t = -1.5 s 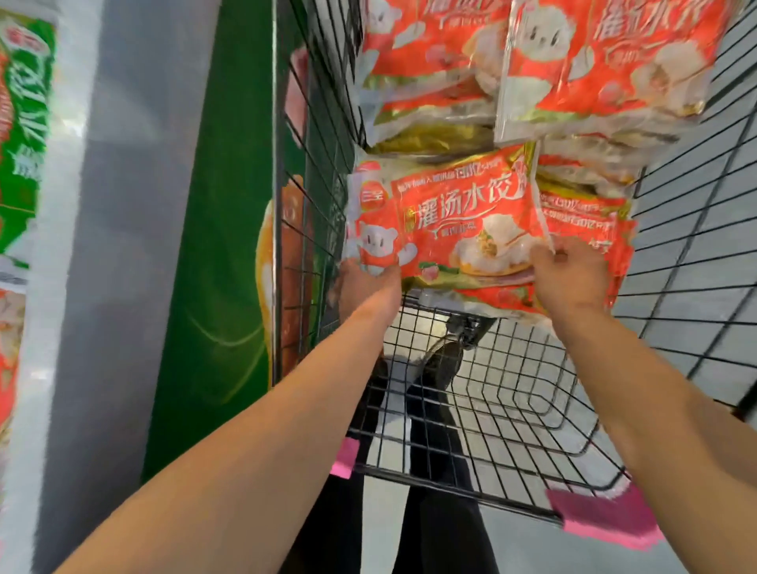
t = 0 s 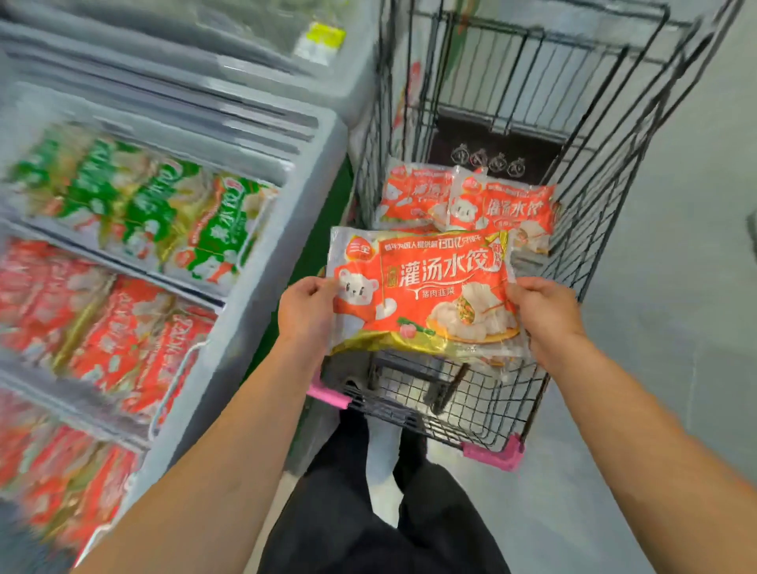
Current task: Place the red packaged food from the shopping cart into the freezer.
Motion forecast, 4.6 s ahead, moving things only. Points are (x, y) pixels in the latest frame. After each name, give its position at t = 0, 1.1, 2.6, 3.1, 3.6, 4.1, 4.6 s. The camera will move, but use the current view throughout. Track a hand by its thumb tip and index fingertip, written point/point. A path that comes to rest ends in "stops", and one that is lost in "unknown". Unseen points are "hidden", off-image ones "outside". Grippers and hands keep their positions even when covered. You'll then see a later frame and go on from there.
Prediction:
red dumpling bag: (423, 292) (36, 465) (10, 292) outside stops
left hand: (343, 283)/(347, 292) outside outside outside outside outside (273, 410)/(271, 389)
right hand: (503, 288)/(497, 294) (15, 429)/(5, 436) outside outside outside (88, 437)/(100, 405) (383, 393)/(386, 371)

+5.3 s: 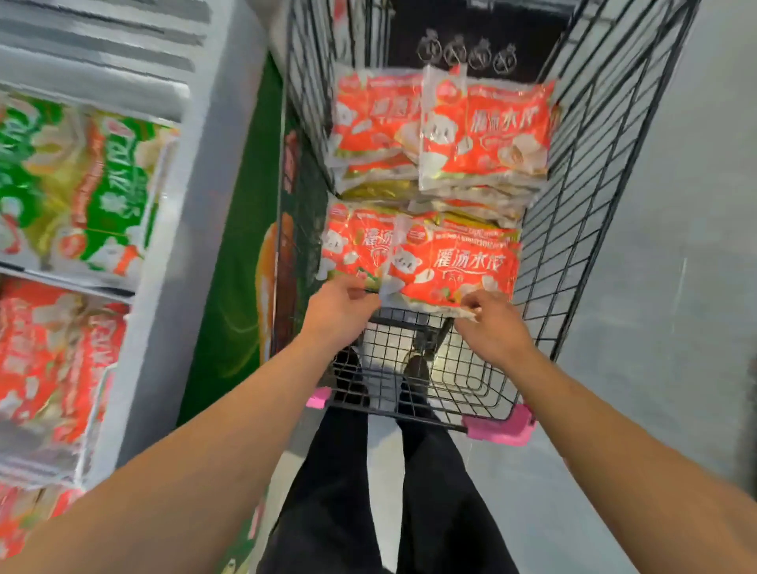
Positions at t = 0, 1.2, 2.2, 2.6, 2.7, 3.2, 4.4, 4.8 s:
red dumpling bag: (454, 265) (410, 270) (184, 416) outside outside outside (89, 379) (89, 379)
left hand: (377, 293)/(368, 281) (358, 260)/(357, 270) (47, 490)/(56, 503) outside outside outside outside outside
right hand: (457, 318)/(463, 299) (475, 281)/(467, 287) (270, 340)/(271, 367) outside/(8, 474) outside outside (5, 418)/(30, 395) (122, 450)/(127, 422)

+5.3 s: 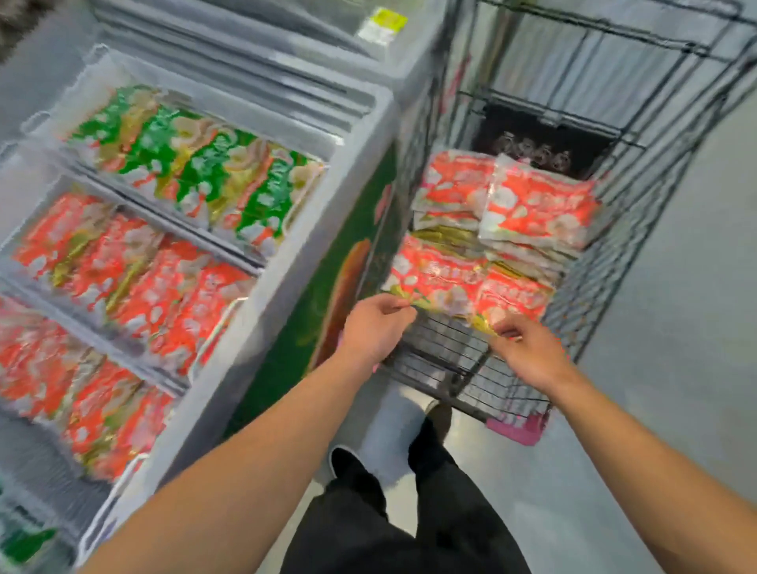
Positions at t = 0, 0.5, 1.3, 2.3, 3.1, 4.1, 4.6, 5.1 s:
red dumpling bag: (435, 278) (435, 278) (444, 279) (476, 302) (381, 309) (123, 370) (155, 279) (160, 285)
left hand: (413, 312)/(413, 311) (458, 294)/(444, 287) (435, 272)/(429, 265) (433, 284)/(438, 287) (266, 330)/(271, 353) (12, 442)/(27, 446) (76, 318)/(83, 316) (92, 319)/(101, 322)
right hand: (489, 340)/(489, 333) (507, 332)/(509, 326) (479, 292)/(476, 300) (520, 308)/(522, 309) (454, 290)/(446, 289) (124, 309)/(125, 315) (152, 228)/(164, 236) (160, 238)/(171, 233)

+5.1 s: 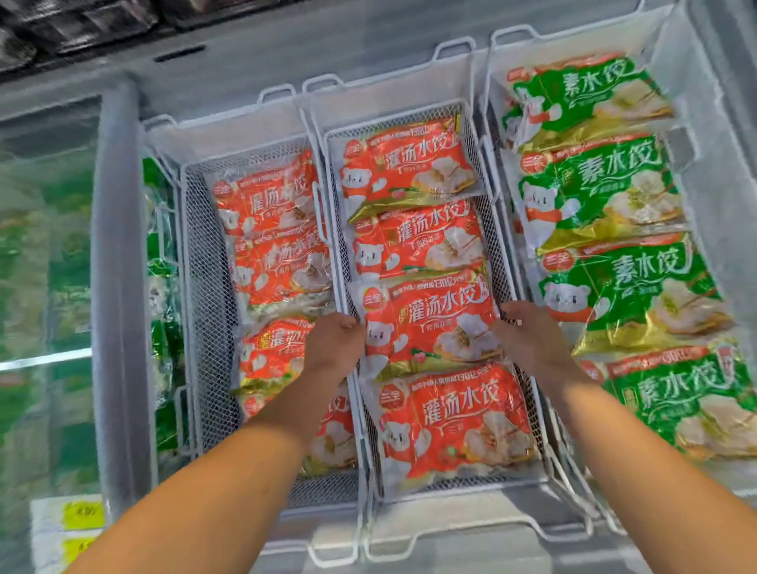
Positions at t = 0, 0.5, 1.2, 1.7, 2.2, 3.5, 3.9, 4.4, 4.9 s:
left hand: (357, 325)/(363, 340) (347, 408)/(354, 407) outside outside outside outside outside outside outside
right hand: (495, 319)/(500, 304) (458, 416)/(466, 397) outside outside outside outside outside outside outside

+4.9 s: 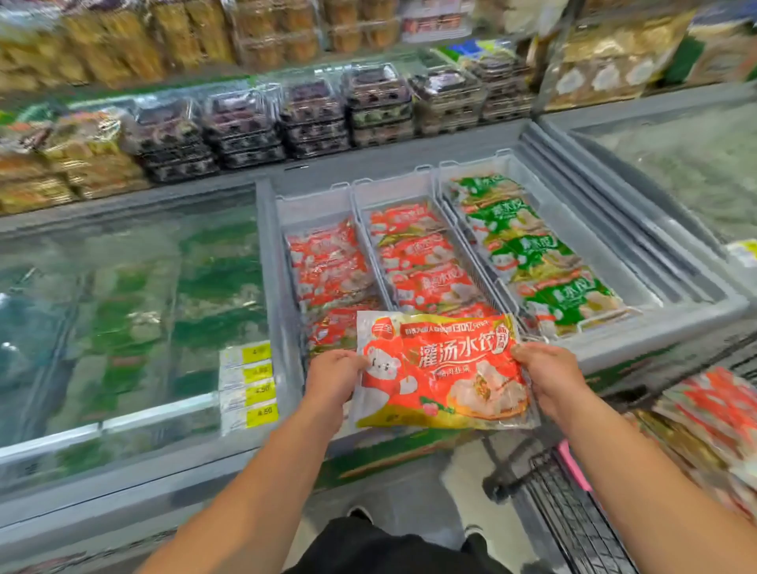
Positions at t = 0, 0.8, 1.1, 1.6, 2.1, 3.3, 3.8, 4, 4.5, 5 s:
red dumpling bag: (445, 369) (425, 288) (426, 267) (419, 254) stops
red dumpling bag: (632, 449) (632, 449) (632, 449) (632, 449) (632, 449) (632, 449) (632, 449) (632, 449) (641, 462) (664, 522)
left hand: (367, 363)/(369, 364) (381, 274)/(377, 273) (385, 256)/(387, 253) (388, 242)/(388, 246) (396, 239)/(398, 241) (717, 480)/(704, 481) (711, 501)/(708, 503) (685, 483)/(681, 483) (636, 454)/(636, 453) (633, 462)/(618, 447)
right hand: (506, 353)/(506, 351) (470, 268)/(469, 272) (457, 236)/(455, 239) (441, 228)/(449, 224) (446, 236)/(450, 232) outside outside (737, 545)/(732, 541) (670, 510)/(667, 515) outside

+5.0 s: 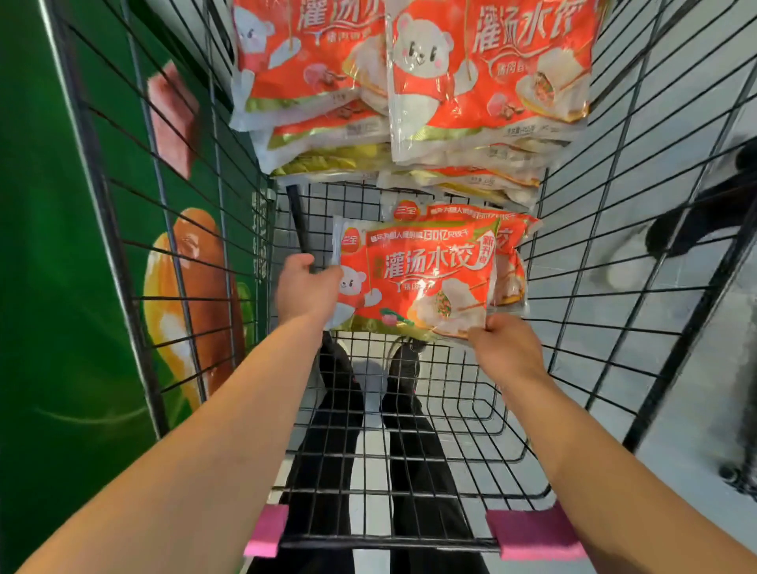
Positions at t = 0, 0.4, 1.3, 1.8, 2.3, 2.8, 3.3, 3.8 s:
red dumpling bag: (412, 278) (409, 281) (431, 301) (424, 324) (439, 458) outside outside outside
left hand: (333, 266)/(311, 255) (329, 281)/(337, 278) (371, 317)/(369, 312) (353, 311)/(345, 321) (173, 568)/(211, 543) outside outside outside
right hand: (475, 330)/(471, 340) (473, 268)/(472, 270) (504, 291)/(486, 299) (515, 314)/(502, 324) (648, 371)/(622, 378) unknown

